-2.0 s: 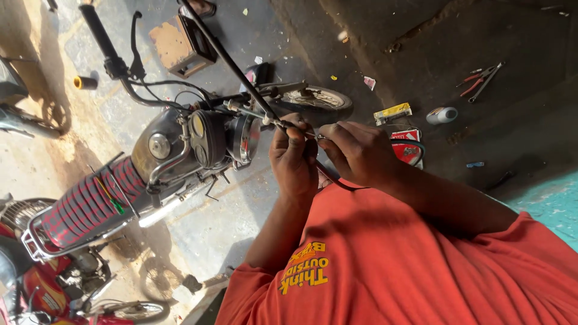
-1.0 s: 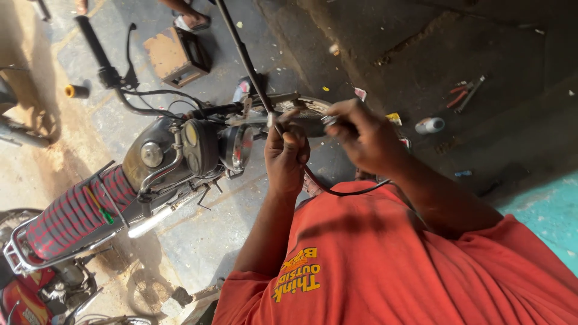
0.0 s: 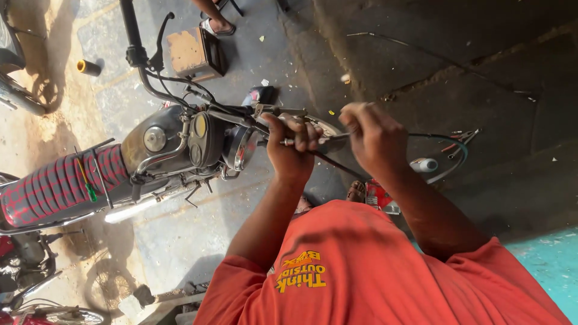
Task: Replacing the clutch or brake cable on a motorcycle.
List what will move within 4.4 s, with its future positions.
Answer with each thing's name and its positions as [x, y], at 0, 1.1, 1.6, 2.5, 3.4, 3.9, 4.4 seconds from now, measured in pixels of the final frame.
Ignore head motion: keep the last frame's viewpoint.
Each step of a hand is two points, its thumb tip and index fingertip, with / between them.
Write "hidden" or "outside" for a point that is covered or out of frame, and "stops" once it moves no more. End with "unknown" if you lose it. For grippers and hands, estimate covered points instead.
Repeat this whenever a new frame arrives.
black control cable with metal ends: [363, 180] [378, 169] [387, 180] [372, 187] [358, 215] [388, 171] [362, 198]
left hand: [262, 118]/[296, 131] [254, 112]/[290, 77] [264, 109]/[289, 85] [298, 98]/[298, 81] [317, 137]/[323, 139] [385, 145]/[381, 141] [340, 143]/[341, 147]
right hand: [347, 116]/[348, 109] [334, 126]/[339, 119] [347, 106]/[352, 99] [347, 113]/[350, 105] [369, 152]/[368, 147] [386, 130]/[373, 136] [345, 146]/[344, 151]

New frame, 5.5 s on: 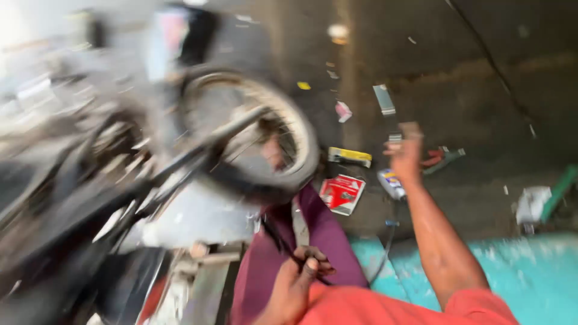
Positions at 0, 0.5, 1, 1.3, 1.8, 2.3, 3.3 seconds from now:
black control cable with metal ends: [375, 275] [193, 321] outside outside outside outside outside
motorcycle handlebar with gauges and front fork: [54, 266] [54, 266] [99, 196] [89, 201] [57, 264] [86, 252] [63, 252]
left hand: [313, 257]/[321, 256] outside outside outside/[14, 305] outside outside outside

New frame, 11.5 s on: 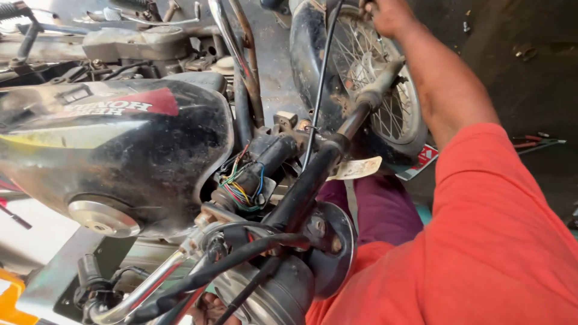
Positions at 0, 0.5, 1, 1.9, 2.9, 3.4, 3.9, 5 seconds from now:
black control cable with metal ends: [312, 140] [315, 132] [312, 129] [246, 221] [213, 249] [218, 233] [193, 290] outside
right hand: [364, 6]/[359, 5] [371, 5]/[367, 5] [370, 3]/[368, 3] [421, 129]/[424, 123] [398, 243]/[394, 234] [378, 243]/[375, 234] outside [337, 275]/[337, 272]

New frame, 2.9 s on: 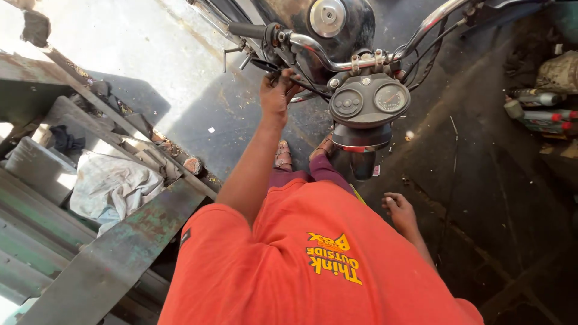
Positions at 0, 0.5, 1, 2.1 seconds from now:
black control cable with metal ends: [316, 92] [313, 93] [299, 98] [377, 180]
left hand: [287, 73]/[288, 71] [271, 85]/[275, 77] [293, 90]/[311, 117] [395, 153]/[397, 160]
right hand: [390, 198]/[386, 194] [382, 187]/[379, 183] [318, 118]/[322, 103] [295, 239]/[294, 240]

